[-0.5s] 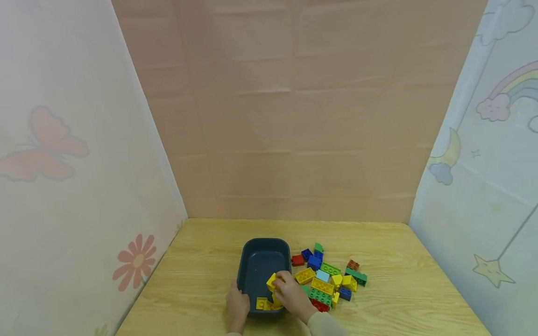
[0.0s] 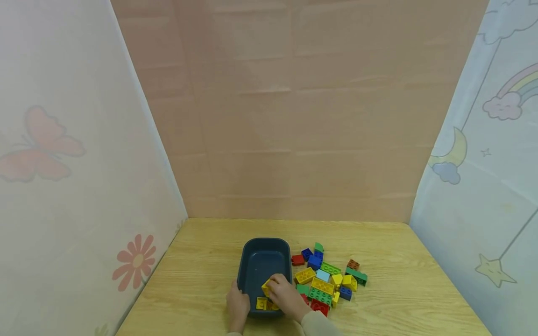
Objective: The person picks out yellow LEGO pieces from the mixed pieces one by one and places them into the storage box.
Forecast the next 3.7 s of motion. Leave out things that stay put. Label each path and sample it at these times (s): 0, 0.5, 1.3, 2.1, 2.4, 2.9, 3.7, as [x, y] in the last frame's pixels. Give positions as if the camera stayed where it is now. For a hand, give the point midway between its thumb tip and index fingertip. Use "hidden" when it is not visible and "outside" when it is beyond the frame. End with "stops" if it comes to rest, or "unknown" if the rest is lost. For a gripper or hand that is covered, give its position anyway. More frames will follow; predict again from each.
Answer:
right hand: [270, 295] [266, 301] [288, 284] [342, 277] [348, 281] [350, 285] [352, 290]

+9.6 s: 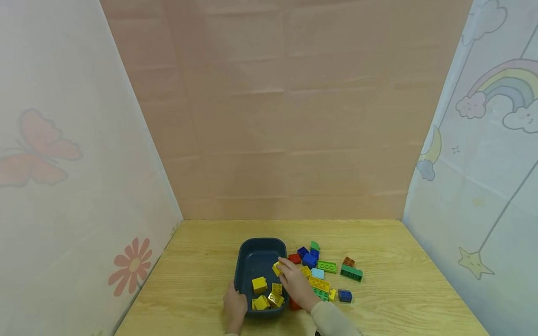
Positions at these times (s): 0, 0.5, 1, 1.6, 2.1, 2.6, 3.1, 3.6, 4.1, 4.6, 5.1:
yellow curved brick: [277, 269] [273, 281] [275, 288] [280, 290] stops
yellow small brick: [333, 294] [333, 294] [333, 294] [333, 294] hidden hidden hidden hidden hidden [294, 272] [272, 289]
right hand: [281, 275] [277, 291] [278, 298] [289, 278] [313, 271] [327, 288] [331, 297] [333, 296] [327, 285] [296, 277] [272, 294]

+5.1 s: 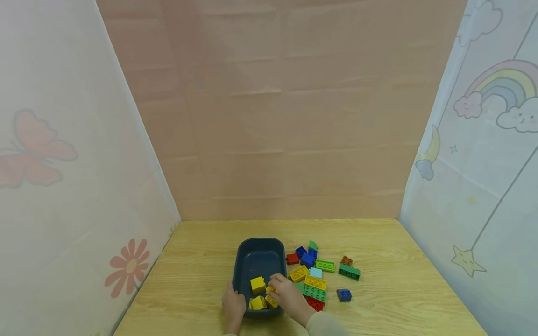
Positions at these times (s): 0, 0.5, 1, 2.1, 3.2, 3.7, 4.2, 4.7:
yellow long brick: [315, 283] [315, 283] [315, 283] [315, 283] [316, 282] [309, 264] [281, 269] [269, 296]
right hand: [271, 295] [268, 307] [270, 312] [318, 280] [327, 293] [315, 273] [289, 277] [278, 298]

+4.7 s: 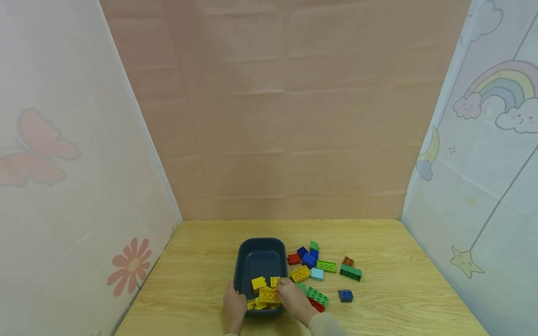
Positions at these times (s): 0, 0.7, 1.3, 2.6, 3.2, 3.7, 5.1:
yellow long brick: [300, 273] [300, 273] [300, 273] [297, 277] [300, 263] [278, 267] [266, 287]
right hand: [279, 298] [279, 299] [294, 277] [305, 284] [307, 273] [284, 274] [276, 293]

